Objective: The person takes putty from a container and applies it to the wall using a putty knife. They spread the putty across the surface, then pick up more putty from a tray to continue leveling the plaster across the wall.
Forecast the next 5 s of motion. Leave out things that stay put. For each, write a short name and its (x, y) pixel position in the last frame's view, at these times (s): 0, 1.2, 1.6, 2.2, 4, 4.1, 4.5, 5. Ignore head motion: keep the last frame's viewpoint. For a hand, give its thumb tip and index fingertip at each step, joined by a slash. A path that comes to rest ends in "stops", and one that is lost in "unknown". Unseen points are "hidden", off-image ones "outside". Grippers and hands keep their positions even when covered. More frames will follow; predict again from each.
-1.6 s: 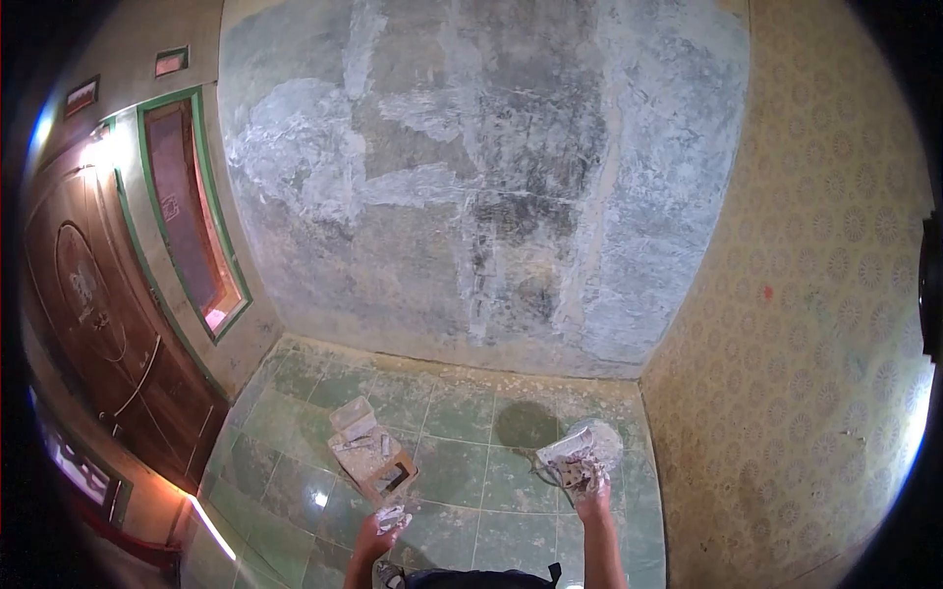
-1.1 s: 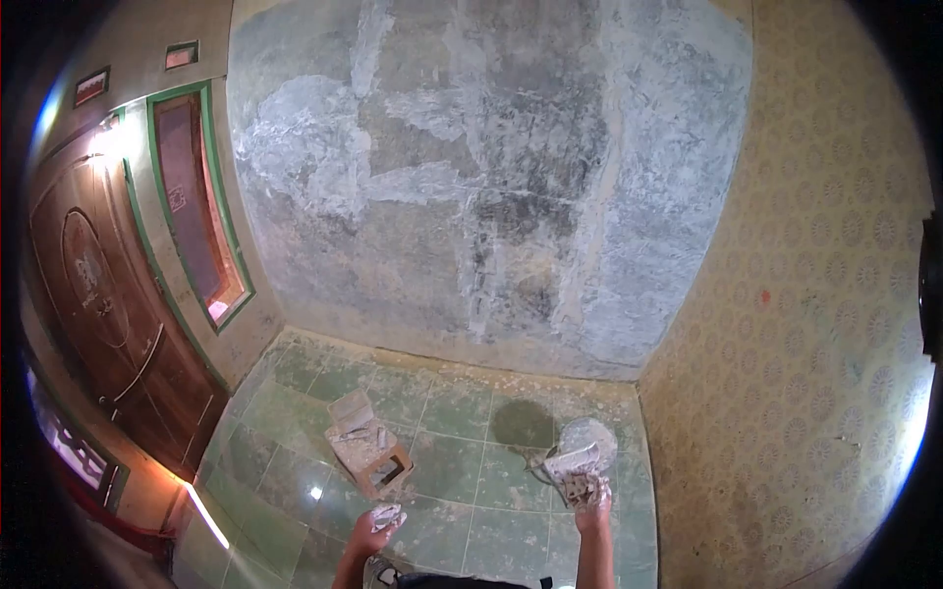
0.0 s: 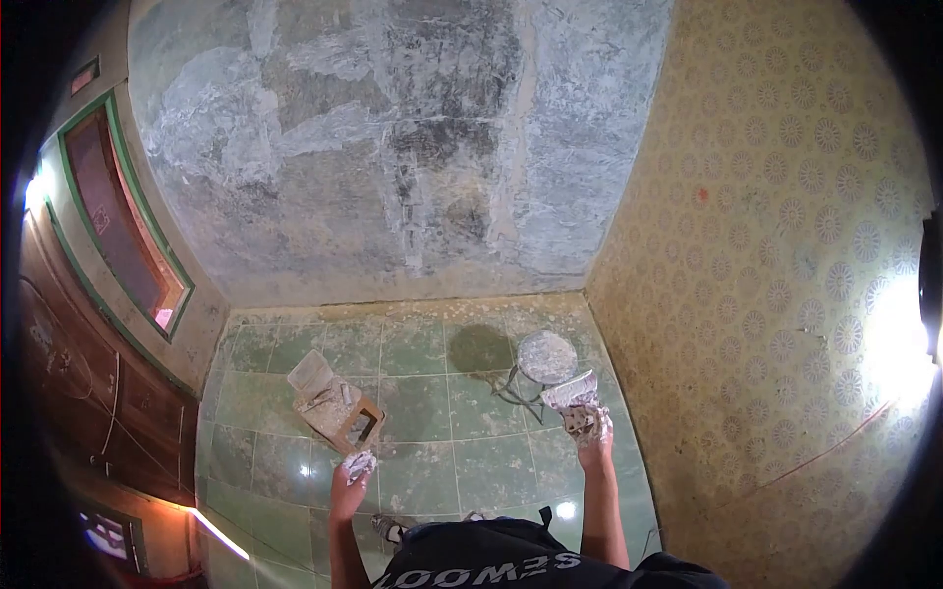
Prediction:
wide putty knife: (575, 403) (544, 406) (445, 382) (270, 353) (306, 356) (315, 369) stops
left hand: (371, 468)/(369, 456) (344, 475)/(342, 461) (286, 476)/(282, 466) (184, 454)/(187, 453) (275, 353)/(276, 357) (285, 360)/(286, 362) (289, 363)/(291, 362) (292, 366)/(295, 366)
right hand: (597, 409)/(587, 403) (565, 412)/(554, 405) (466, 381)/(459, 375) (279, 343)/(280, 344) (300, 363)/(305, 357) (309, 374)/(314, 367) (316, 373)/(322, 374) (313, 366)/(319, 369)

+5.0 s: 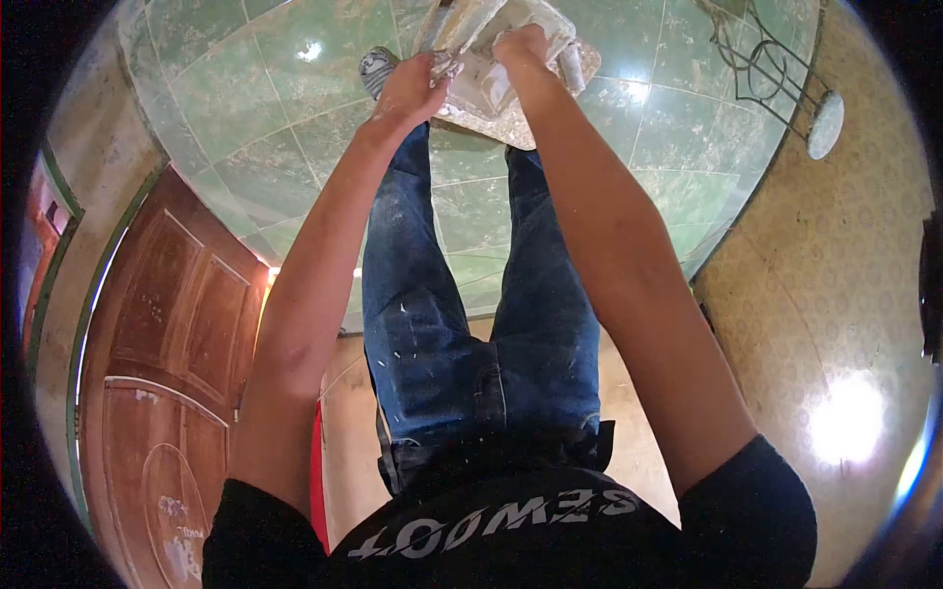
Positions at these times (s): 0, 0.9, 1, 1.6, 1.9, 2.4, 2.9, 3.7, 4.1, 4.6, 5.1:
wide putty knife: (510, 32) (504, 22) (506, 22) (503, 26) (493, 36) (526, 64) (534, 76) (531, 100) (534, 100) (533, 105) (528, 70)
left hand: (446, 75)/(438, 59) (440, 74)/(440, 55) (441, 73)/(441, 55) (442, 74)/(444, 58) (442, 74)/(442, 59) (449, 77)/(449, 64) (445, 73)/(447, 54) (491, 86)/(488, 37) (494, 79)/(484, 32) (480, 82)/(463, 34) (475, 82)/(458, 40)
right hand: (495, 37)/(510, 38) (486, 34)/(506, 27) (486, 34)/(505, 29) (477, 53)/(488, 30) (475, 60)/(482, 51) (519, 80)/(516, 62) (582, 95)/(566, 75) (583, 108)/(561, 92) (585, 110)/(564, 93) (572, 111)/(562, 94) (517, 89)/(521, 76)

